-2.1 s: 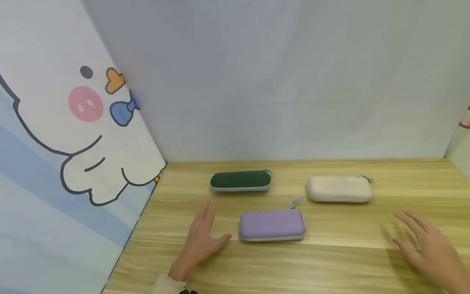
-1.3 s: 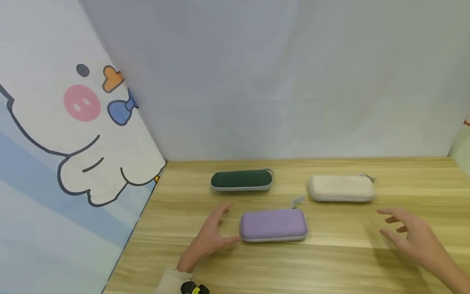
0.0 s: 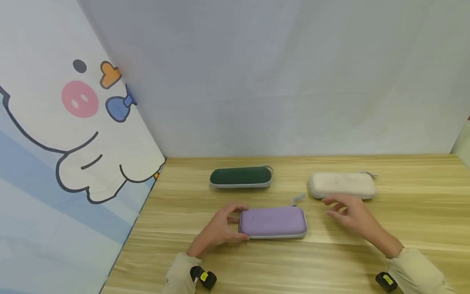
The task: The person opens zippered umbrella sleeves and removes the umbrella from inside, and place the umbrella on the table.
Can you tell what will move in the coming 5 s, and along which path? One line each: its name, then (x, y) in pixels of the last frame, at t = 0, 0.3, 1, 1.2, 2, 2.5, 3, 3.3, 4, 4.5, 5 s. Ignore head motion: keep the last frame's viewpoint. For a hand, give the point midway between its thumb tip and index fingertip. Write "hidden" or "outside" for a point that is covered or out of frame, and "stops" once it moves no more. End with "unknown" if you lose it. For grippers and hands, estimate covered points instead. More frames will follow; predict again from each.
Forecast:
right hand: (316, 204) (305, 200) (290, 200) (289, 201) (292, 201) (290, 201) (295, 203) (296, 204) (299, 207) (301, 209) (302, 211)

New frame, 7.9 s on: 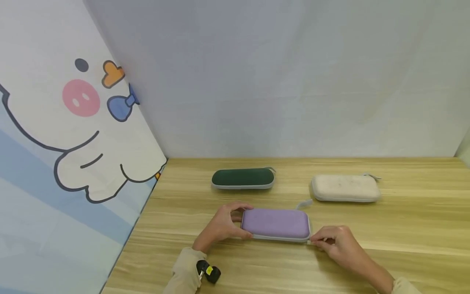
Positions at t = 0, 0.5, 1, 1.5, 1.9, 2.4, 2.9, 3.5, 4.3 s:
right hand: (304, 237) (301, 239) (297, 241) (293, 242) (291, 243) (287, 243) (284, 242) (280, 243) (274, 243)

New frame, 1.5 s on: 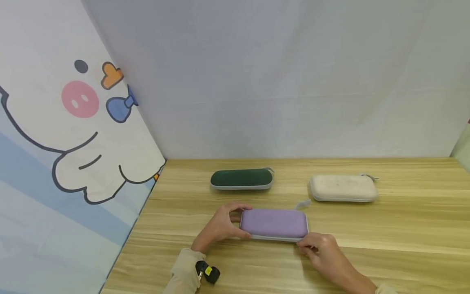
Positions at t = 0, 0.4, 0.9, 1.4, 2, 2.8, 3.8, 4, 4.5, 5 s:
right hand: (291, 242) (290, 243) (286, 243) (283, 242) (278, 244) (273, 244) (264, 241) (264, 241) (260, 242) (259, 240)

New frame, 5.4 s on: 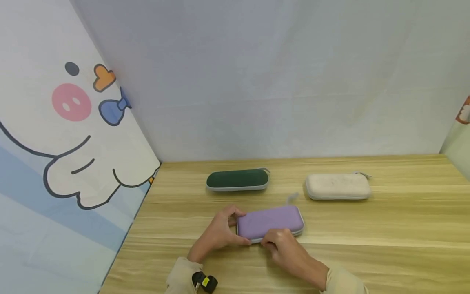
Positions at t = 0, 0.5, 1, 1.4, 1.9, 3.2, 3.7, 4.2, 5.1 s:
purple zippered umbrella case: (270, 224) (270, 224) (268, 226) (268, 226) (268, 226) (268, 228) (266, 231) stops
left hand: (245, 224) (244, 227) (245, 232) (245, 234) (246, 236) (273, 222) (272, 221) (272, 221) (268, 217)
right hand: (259, 239) (259, 241) (259, 245) (261, 246) (258, 252) (263, 255) (271, 259) (275, 260) (267, 269)

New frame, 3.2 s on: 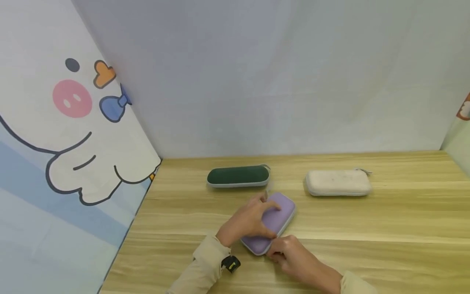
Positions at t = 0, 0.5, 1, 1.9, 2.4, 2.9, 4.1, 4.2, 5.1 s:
left hand: (273, 218) (273, 217) (272, 217) (268, 213) (263, 204) (256, 204) (246, 215) (246, 216) (246, 220)
right hand: (264, 251) (271, 254) (275, 255) (267, 264) (268, 264) (278, 263) (301, 239) stops

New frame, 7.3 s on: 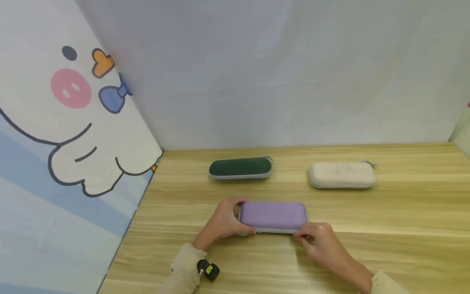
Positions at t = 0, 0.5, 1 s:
right hand: (289, 233) (283, 232) (275, 231)

